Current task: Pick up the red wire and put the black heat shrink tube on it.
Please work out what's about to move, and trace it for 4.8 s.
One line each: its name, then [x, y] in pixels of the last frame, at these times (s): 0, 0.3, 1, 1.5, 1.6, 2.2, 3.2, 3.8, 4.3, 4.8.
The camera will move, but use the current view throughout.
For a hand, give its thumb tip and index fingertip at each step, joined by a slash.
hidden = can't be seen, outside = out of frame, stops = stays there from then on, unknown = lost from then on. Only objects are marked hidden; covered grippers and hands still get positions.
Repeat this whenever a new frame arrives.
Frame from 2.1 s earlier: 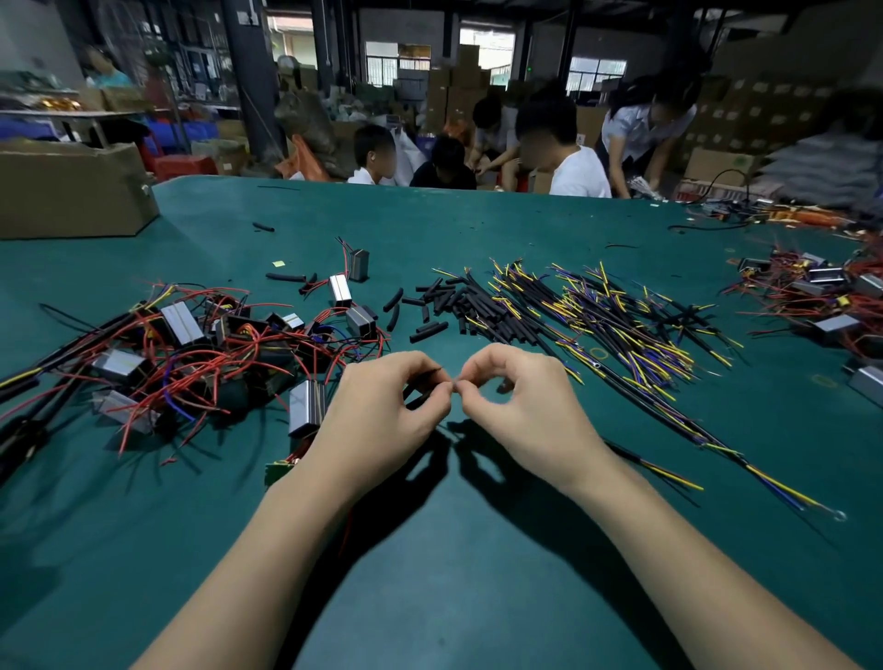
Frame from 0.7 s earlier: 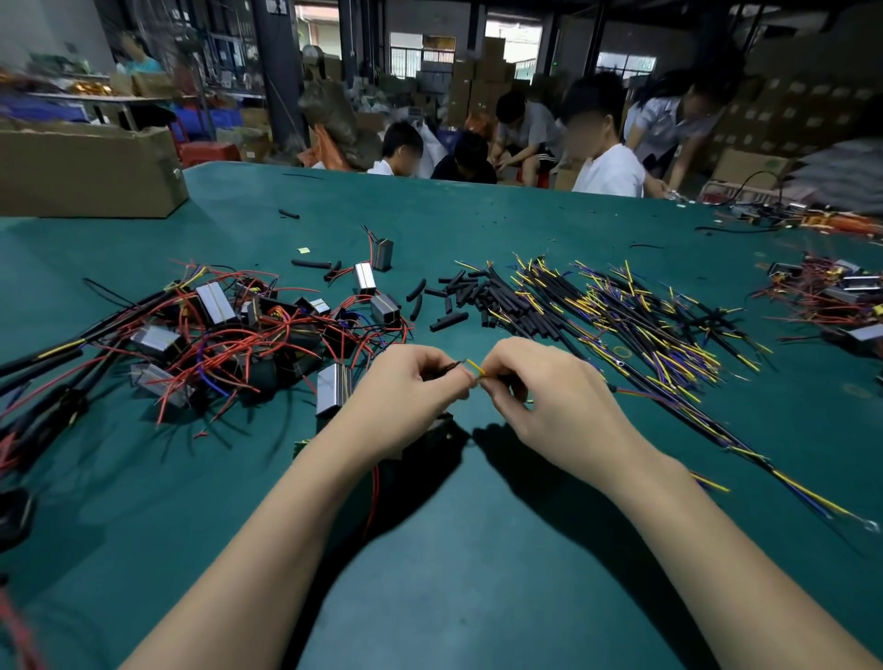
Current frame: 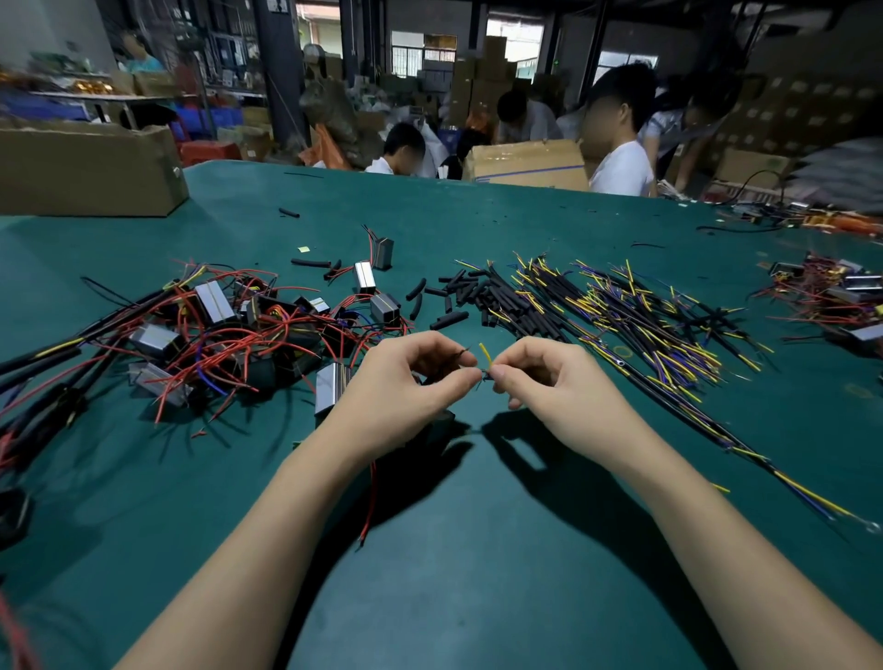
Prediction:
black-sleeved wire harness with metal modules: [483, 377] [482, 378] [480, 394] [479, 392] [479, 391] [483, 407] [498, 396] [496, 372] [483, 373] [483, 369]
left hand: [475, 370]/[473, 367] [476, 381]/[477, 382] [473, 395]/[453, 406] [476, 389]/[476, 398] [473, 385]/[475, 395] [485, 404]/[467, 400] [491, 393]/[505, 377] [487, 363]/[470, 332] [475, 372]/[478, 338] [476, 360]/[471, 324]
right hand: [488, 368]/[488, 379] [486, 368]/[482, 382] [483, 390]/[494, 398] [482, 382]/[486, 406] [478, 387]/[483, 407] [478, 408]/[494, 418] [491, 402]/[506, 414] [501, 365]/[492, 394] [493, 365]/[483, 378] [490, 370]/[487, 372]

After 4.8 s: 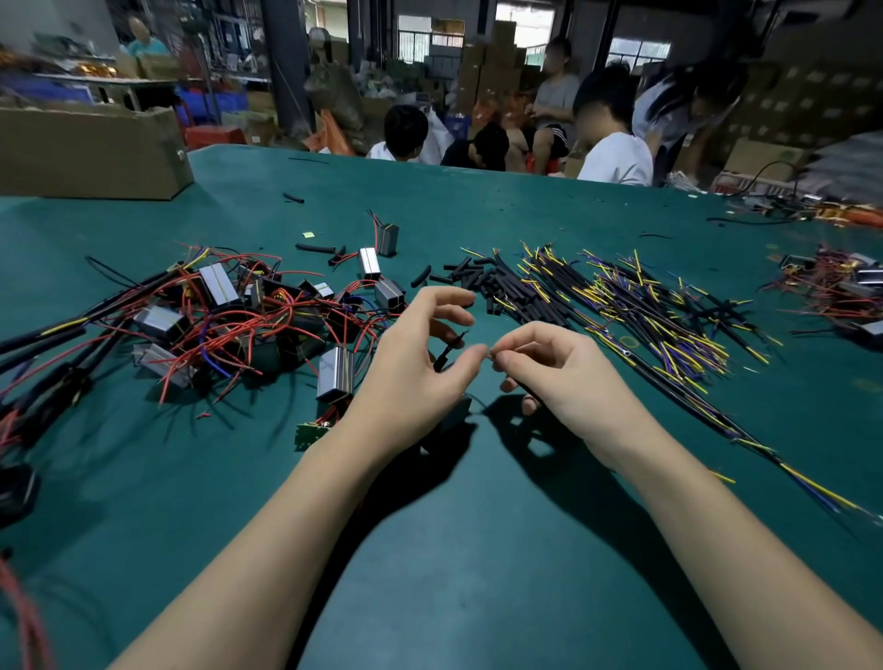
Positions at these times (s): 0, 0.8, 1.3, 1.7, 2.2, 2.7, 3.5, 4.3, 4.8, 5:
black-sleeved wire harness with metal modules: [488, 355] [463, 395] [476, 382] [480, 374] [478, 374] [474, 371] [461, 392] [470, 375] [478, 364] [478, 357]
left hand: [481, 346]/[477, 309] [473, 366]/[470, 355] [476, 373]/[488, 366] [482, 364]/[487, 373] [480, 360]/[477, 377] [472, 357]/[472, 377] [463, 367]/[458, 389] [475, 368]/[474, 364] [477, 355]/[471, 353] [474, 350]/[466, 357]
right hand: [495, 357]/[492, 358] [488, 376]/[483, 384] [490, 367]/[486, 374] [489, 368]/[487, 376] [483, 371]/[484, 378] [483, 367]/[477, 369] [469, 381]/[470, 388] [476, 367]/[475, 374] [495, 355]/[500, 366] [494, 346]/[501, 362]

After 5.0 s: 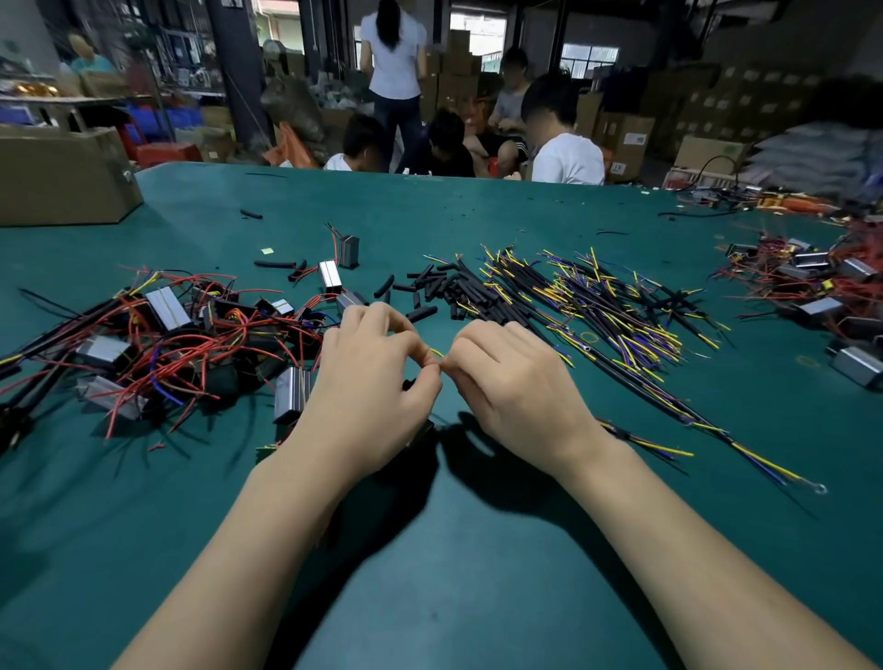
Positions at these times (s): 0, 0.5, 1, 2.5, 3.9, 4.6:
black-sleeved wire harness with metal modules: [439, 363] [439, 391] [453, 391] [405, 412] [427, 393] [437, 392]
left hand: [435, 357]/[428, 364] [445, 390]/[433, 384] [451, 398]/[434, 406] [426, 379]/[423, 398] [421, 371]/[420, 394] [444, 370]/[450, 378]
right hand: [454, 352]/[462, 367] [445, 384]/[447, 386] [453, 388]/[459, 391] [443, 372]/[447, 384] [467, 358]/[467, 368] [456, 371]/[452, 378]

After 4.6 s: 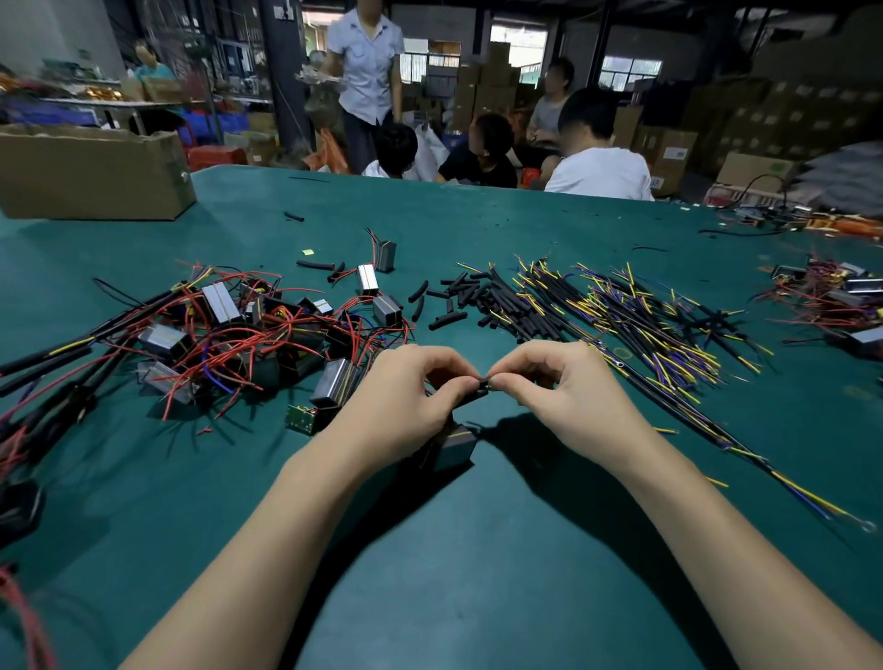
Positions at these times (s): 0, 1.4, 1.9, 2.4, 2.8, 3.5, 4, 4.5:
black-sleeved wire harness with metal modules: [469, 398] [475, 388] [486, 382] [456, 397] [465, 399] [462, 404] [462, 395] [466, 395]
left hand: [477, 376]/[483, 385] [475, 379]/[489, 374] [487, 375]/[489, 375] [456, 349]/[462, 365] [479, 382]/[485, 396] [485, 380]/[477, 405] [480, 377]/[490, 385] [477, 371]/[483, 384]
right hand: [489, 378]/[484, 385] [506, 379]/[502, 384] [500, 379]/[496, 382] [512, 371]/[506, 371] [518, 367]/[513, 365] [512, 361]/[507, 372] [511, 368]/[505, 359] [512, 374]/[501, 376]

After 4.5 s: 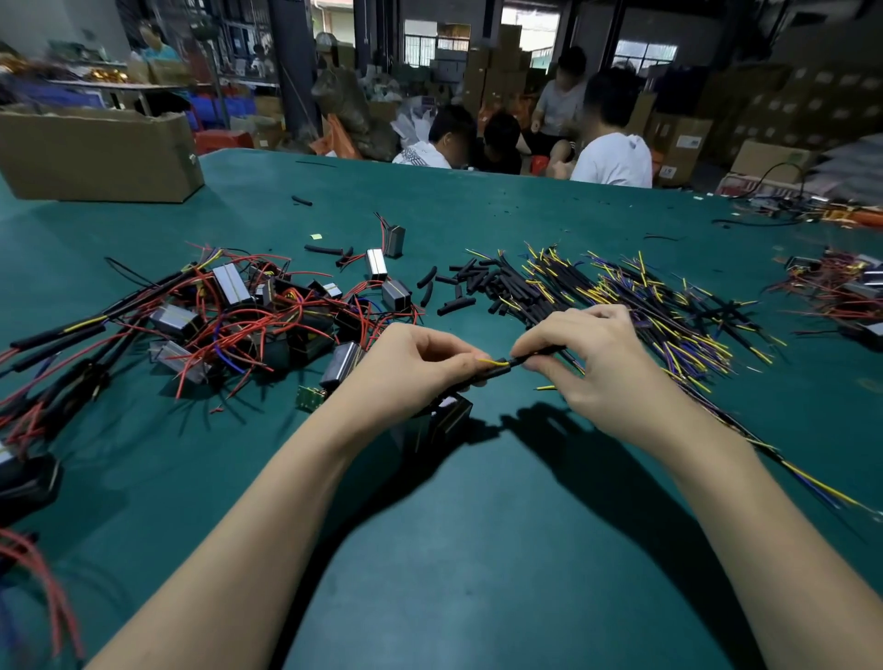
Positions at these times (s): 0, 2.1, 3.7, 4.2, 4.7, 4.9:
black-sleeved wire harness with metal modules: [476, 378] outside [80, 488] stops
silver module with red and black wires: [396, 294] [396, 294] [393, 292] [406, 273] [420, 313] [415, 320]
right hand: [522, 359]/[512, 360] [24, 334]/[6, 353] [417, 310]/[420, 305] [444, 259]/[432, 266] [433, 305]/[435, 312] [447, 300]/[442, 306]

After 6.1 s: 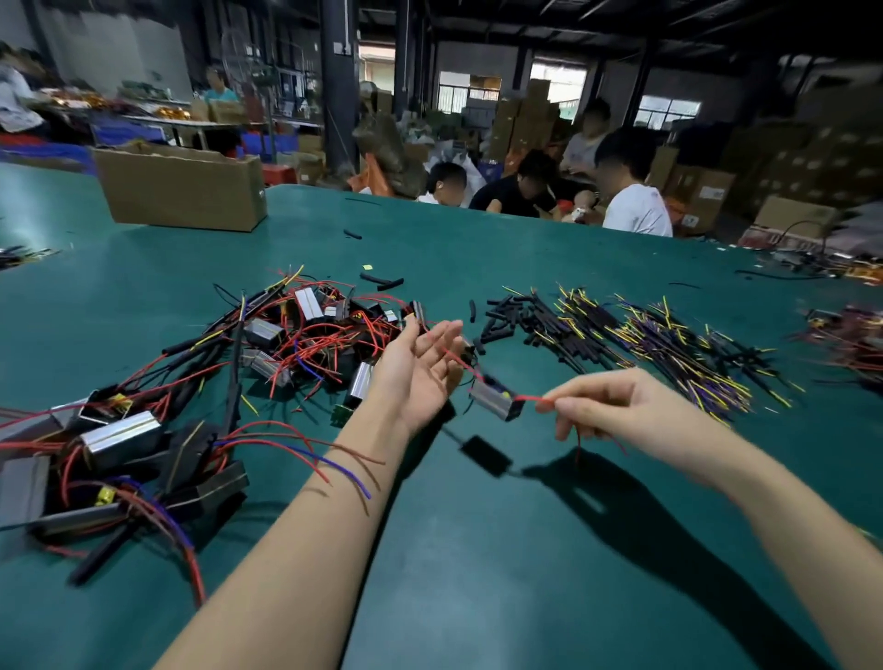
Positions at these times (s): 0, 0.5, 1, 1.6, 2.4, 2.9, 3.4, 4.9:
silver module with red and black wires: [494, 398] [467, 440] [485, 328] [458, 348] stops
bright silver module with red wires: [417, 318] [423, 311] [436, 287] [443, 275] hidden hidden hidden hidden
ribbed silver module with red wires: [309, 304] [309, 304] [309, 304] [309, 304] [309, 304] [301, 286] [318, 223] [391, 203]
left hand: [417, 317]/[457, 325] [441, 315]/[464, 317] [423, 318]/[448, 320] [396, 337]/[403, 329] [411, 348]/[415, 332] [422, 315]/[431, 311] [398, 307]/[407, 303] [436, 330]/[438, 350]
right hand: [553, 403]/[535, 412] [489, 385]/[481, 393] [466, 273]/[465, 285] [438, 230]/[434, 237] [335, 349]/[336, 336] [372, 214]/[375, 229] [388, 170]/[398, 181] [474, 152]/[469, 168]

